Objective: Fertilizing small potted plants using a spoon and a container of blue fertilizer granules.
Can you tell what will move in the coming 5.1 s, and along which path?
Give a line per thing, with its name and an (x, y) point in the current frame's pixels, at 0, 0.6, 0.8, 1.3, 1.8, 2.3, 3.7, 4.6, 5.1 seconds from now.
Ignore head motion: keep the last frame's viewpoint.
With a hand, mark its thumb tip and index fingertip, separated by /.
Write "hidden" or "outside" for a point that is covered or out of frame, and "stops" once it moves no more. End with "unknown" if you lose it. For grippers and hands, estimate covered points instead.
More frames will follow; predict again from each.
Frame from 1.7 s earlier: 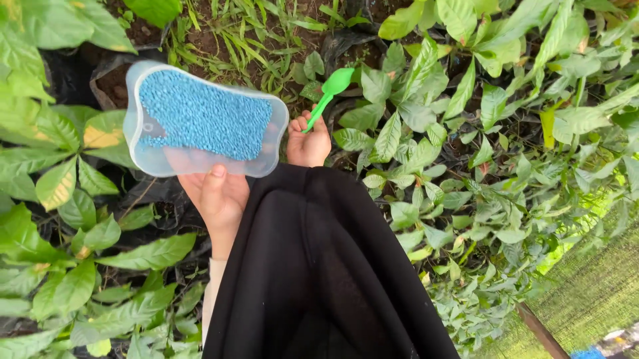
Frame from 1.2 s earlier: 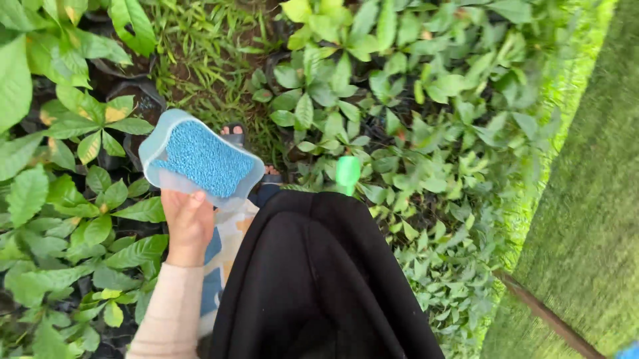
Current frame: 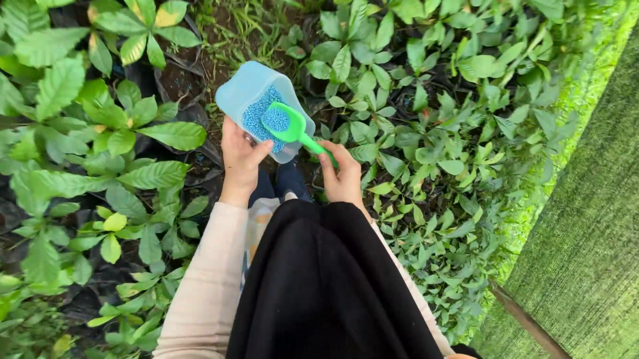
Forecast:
clear plastic container of blue fertilizer granules: (262, 110) (261, 86) (256, 91) (265, 89) (280, 69) (322, 61) (359, 60) outside outside
green plastic scoop: (296, 131) (311, 109) (314, 107) (313, 108) (349, 105) (371, 93) (400, 111) (388, 53) outside
left hand: (273, 142)/(248, 103) (265, 104)/(248, 83) (259, 106)/(243, 84) (265, 101)/(247, 78) (281, 84)/(269, 60) (321, 74)/(313, 53) (359, 79)/(347, 51) outside outside
right hand: (323, 154)/(321, 143) (315, 134)/(314, 127) (316, 128)/(315, 123) (311, 128)/(311, 124) (352, 129)/(352, 122) (381, 110)/(381, 105) (401, 134)/(401, 128) (387, 89)/(388, 79) (313, 6)/outside

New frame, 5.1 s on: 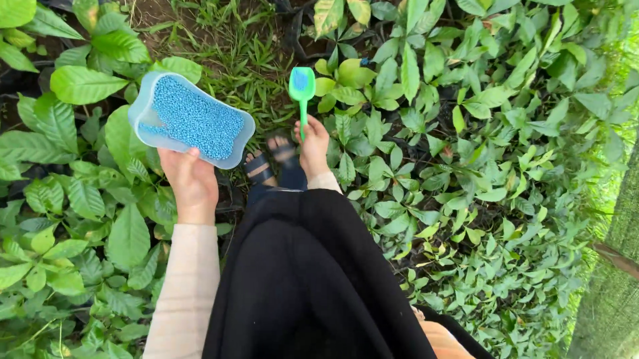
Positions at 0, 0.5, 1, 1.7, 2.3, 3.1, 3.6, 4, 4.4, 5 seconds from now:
clear plastic container of blue fertilizer granules: (192, 120) (188, 71) (200, 69) (190, 56) (185, 43) (188, 16) outside outside outside outside
green plastic scoop: (303, 96) (318, 73) (314, 67) (312, 33) (309, 16) outside outside outside outside outside
left hand: (196, 151)/(169, 117) (191, 99)/(172, 75) (202, 94)/(184, 69) (191, 81)/(174, 57) (187, 68)/(169, 45) (190, 42)/(172, 18) outside outside outside outside
right hand: (305, 124)/(304, 116) (315, 97)/(315, 92) (312, 92)/(313, 86) (312, 54)/(313, 48) (305, 18)/(304, 14) (312, 17)/(311, 5) outside outside outside outside

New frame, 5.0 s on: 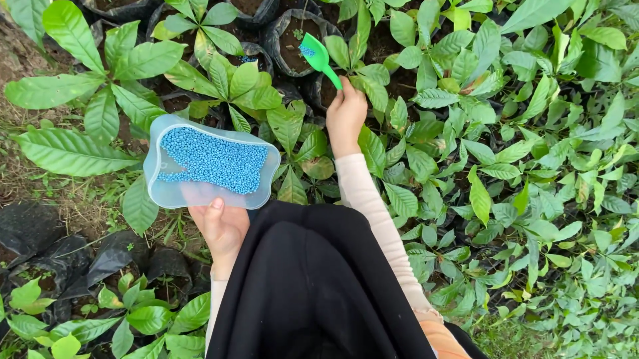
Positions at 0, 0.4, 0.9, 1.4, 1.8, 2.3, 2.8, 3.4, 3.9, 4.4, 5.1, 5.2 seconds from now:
clear plastic container of blue fertilizer granules: (212, 164) (207, 173) (267, 172) (270, 174) (246, 174) (252, 174) (262, 172) (285, 170) (292, 167) (294, 169) (298, 169) (282, 169)
green plastic scoop: (321, 61) (334, 71) (308, 180) (331, 181) (380, 118) (385, 109) (389, 114) (402, 91) (416, 102) (419, 117) (419, 122) (411, 129)
left hand: (218, 202)/(189, 161) (217, 212)/(185, 171) (285, 207)/(241, 174) (292, 210)/(251, 180) (267, 210)/(227, 183) (270, 210)/(231, 179) (279, 210)/(242, 179) (298, 207)/(260, 166) (303, 204)/(265, 164) (306, 206)/(268, 166) (307, 207)/(270, 163) (295, 208)/(261, 165)
right hand: (340, 90)/(342, 76) (350, 103)/(351, 91) (354, 205)/(347, 186) (366, 205)/(359, 191) (397, 147)/(396, 135) (403, 127)/(403, 120) (407, 133)/(407, 126) (415, 119)/(416, 112) (421, 118)/(420, 111) (428, 142)/(429, 137) (429, 154)/(425, 150) (426, 158)/(423, 149)

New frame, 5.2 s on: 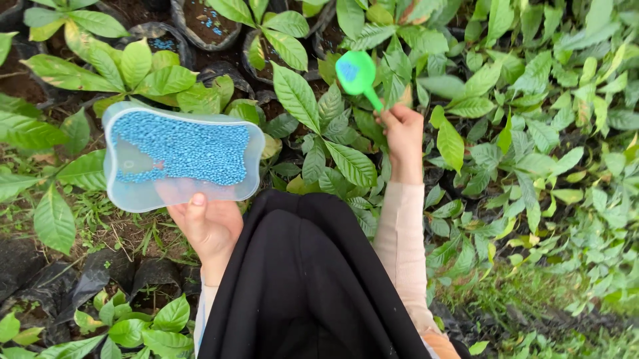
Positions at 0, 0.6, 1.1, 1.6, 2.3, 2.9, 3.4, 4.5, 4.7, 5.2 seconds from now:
clear plastic container of blue fertilizer granules: (183, 157) (53, 184) (10, 182) outside outside outside outside outside outside outside
green plastic scoop: (362, 83) outside outside outside (128, 4) outside outside outside outside outside
left hand: (201, 197)/(164, 157) (74, 226)/(40, 185) (31, 223)/(0, 184) (1, 230)/outside outside outside outside outside outside outside
right hand: (386, 112)/(381, 102) (234, 2)/outside outside outside (155, 7)/outside outside outside outside outside outside

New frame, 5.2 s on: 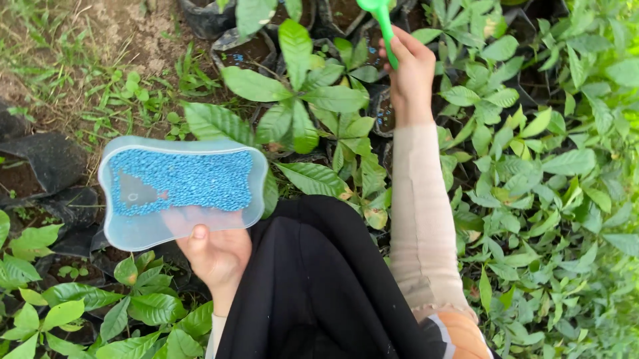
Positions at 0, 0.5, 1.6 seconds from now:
clear plastic container of blue fertilizer granules: (183, 191) (235, 321) hidden
green plastic scoop: (381, 15) (482, 287) outside
left hand: (200, 228)/(166, 183) outside/(201, 311) unknown
right hand: (394, 39)/(390, 28) (505, 330)/(495, 311) outside

